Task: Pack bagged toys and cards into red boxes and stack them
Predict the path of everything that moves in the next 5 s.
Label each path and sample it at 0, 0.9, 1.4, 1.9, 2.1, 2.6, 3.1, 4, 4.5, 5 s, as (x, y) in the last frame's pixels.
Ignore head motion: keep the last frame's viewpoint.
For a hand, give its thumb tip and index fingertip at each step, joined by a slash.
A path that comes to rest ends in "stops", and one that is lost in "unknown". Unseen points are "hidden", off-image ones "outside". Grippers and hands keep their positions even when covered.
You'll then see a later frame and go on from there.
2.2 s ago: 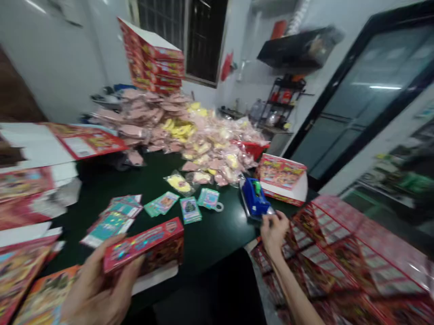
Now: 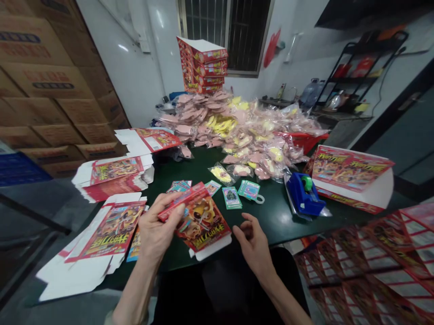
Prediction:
red printed toy box: (199, 221) hidden hidden (199, 230) (206, 243) (213, 258) (215, 252) (200, 265) (200, 260) (199, 256)
bagged yellow and pink toy: hidden hidden hidden (223, 164) (230, 194) (217, 171) (221, 198) hidden hidden hidden
small bunch of trading cards: hidden hidden hidden hidden hidden hidden hidden hidden (170, 200) (193, 172)
right hand: (234, 225)/(240, 215) (228, 169)/(222, 176) (221, 153)/(222, 151) (218, 156)/(214, 158) (221, 187)/(219, 194) (223, 178)/(232, 174) (230, 199)/(234, 199) (219, 195)/(211, 190) (163, 212)/(170, 207) (194, 178)/(190, 176)

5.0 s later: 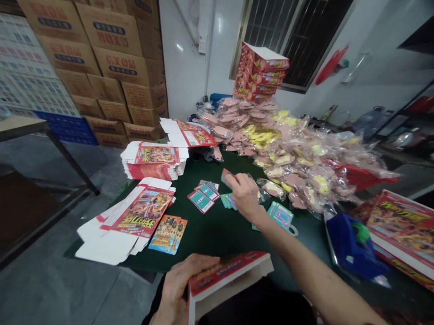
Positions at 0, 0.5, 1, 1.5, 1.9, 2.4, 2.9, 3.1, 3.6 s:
red printed toy box: (229, 278) (227, 274) (224, 263) (225, 255) (222, 256) (235, 248) (241, 255) (244, 257) (247, 260)
small bunch of trading cards: (229, 178) (236, 196) (237, 197) (283, 252) hidden hidden hidden hidden hidden
left hand: (216, 292)/(218, 267) (219, 285)/(220, 263) (219, 277)/(218, 262) (220, 274)/(215, 260) (222, 277)/(216, 252) (219, 247)/(217, 235) (219, 232)/(216, 215) (223, 242)/(227, 241) (232, 252)/(234, 242)
right hand: (230, 185)/(224, 181) (233, 204)/(237, 205) (243, 195)/(243, 202) (294, 254)/(292, 251) (229, 274)/(234, 255) (251, 245)/(265, 226) (274, 250)/(274, 241) (273, 259)/(268, 247) (270, 261)/(266, 249)

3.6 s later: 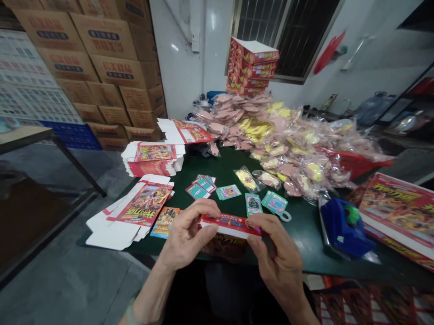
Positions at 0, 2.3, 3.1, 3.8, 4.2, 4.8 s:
red printed toy box: (229, 234) (225, 217) (225, 217) (227, 217) (228, 220) (231, 217)
left hand: (215, 227)/(218, 219) (223, 222)/(218, 215) (219, 220)/(215, 215) (222, 224)/(215, 210) (224, 226)/(226, 207) (224, 227)/(238, 215)
right hand: (251, 235)/(247, 224) (370, 221)/(366, 221) (353, 247)/(349, 250) (235, 220)/(234, 239) (235, 221)/(240, 243) (231, 220)/(237, 243)

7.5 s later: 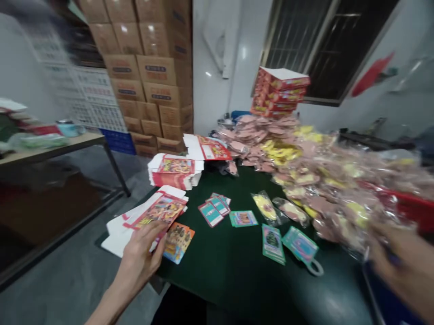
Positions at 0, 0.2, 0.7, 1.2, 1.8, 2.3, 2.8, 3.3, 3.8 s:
red printed toy box: (160, 211) (160, 211) (150, 214) (139, 231) (234, 285) (238, 244) (246, 251) (251, 252) (252, 259)
left hand: (168, 235)/(170, 226) (158, 237)/(162, 231) (154, 240)/(156, 228) (134, 237)/(116, 216) (227, 275)/(228, 253) (229, 243)/(226, 236) (227, 241)/(223, 219) (229, 223)/(229, 208) (219, 242)/(236, 240)
right hand: (331, 235)/(324, 222) (219, 217)/(211, 215) (160, 193)/(167, 191) (160, 198)/(170, 200) (226, 246)/(240, 256) (265, 232)/(278, 225) (264, 255)/(268, 240) (276, 242)/(278, 221) (273, 263)/(271, 247)

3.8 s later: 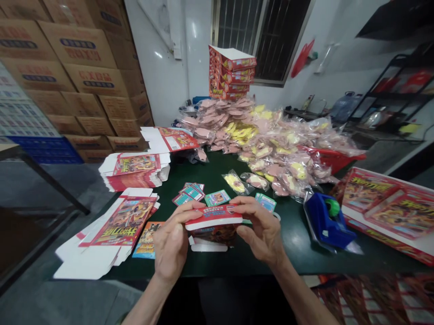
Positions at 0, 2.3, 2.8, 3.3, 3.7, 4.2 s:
red printed toy box: (214, 226) hidden hidden (222, 218) (219, 220) (217, 225)
right hand: (236, 224)/(232, 212) (343, 208)/(342, 209) (345, 228)/(345, 225) (335, 241)/(333, 247) (234, 221)/(233, 238) (224, 219)/(230, 237)

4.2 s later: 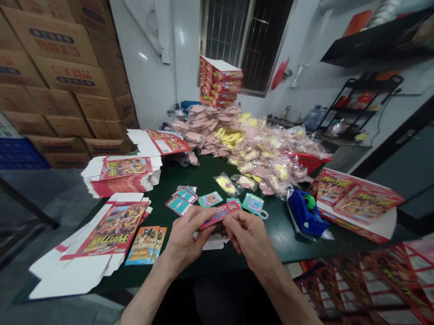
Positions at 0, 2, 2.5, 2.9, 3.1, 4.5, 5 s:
red printed toy box: (218, 219) hidden hidden hidden (212, 241) (230, 252) (225, 244)
bagged yellow and pink toy: hidden hidden (245, 161) (249, 171) (267, 170) (258, 234) (251, 225)
right hand: (223, 215)/(229, 232) (243, 190)/(240, 189) (246, 151)/(245, 154) (253, 162)/(258, 165) (279, 175)/(286, 162) (266, 238)/(266, 243) (244, 228)/(227, 205)

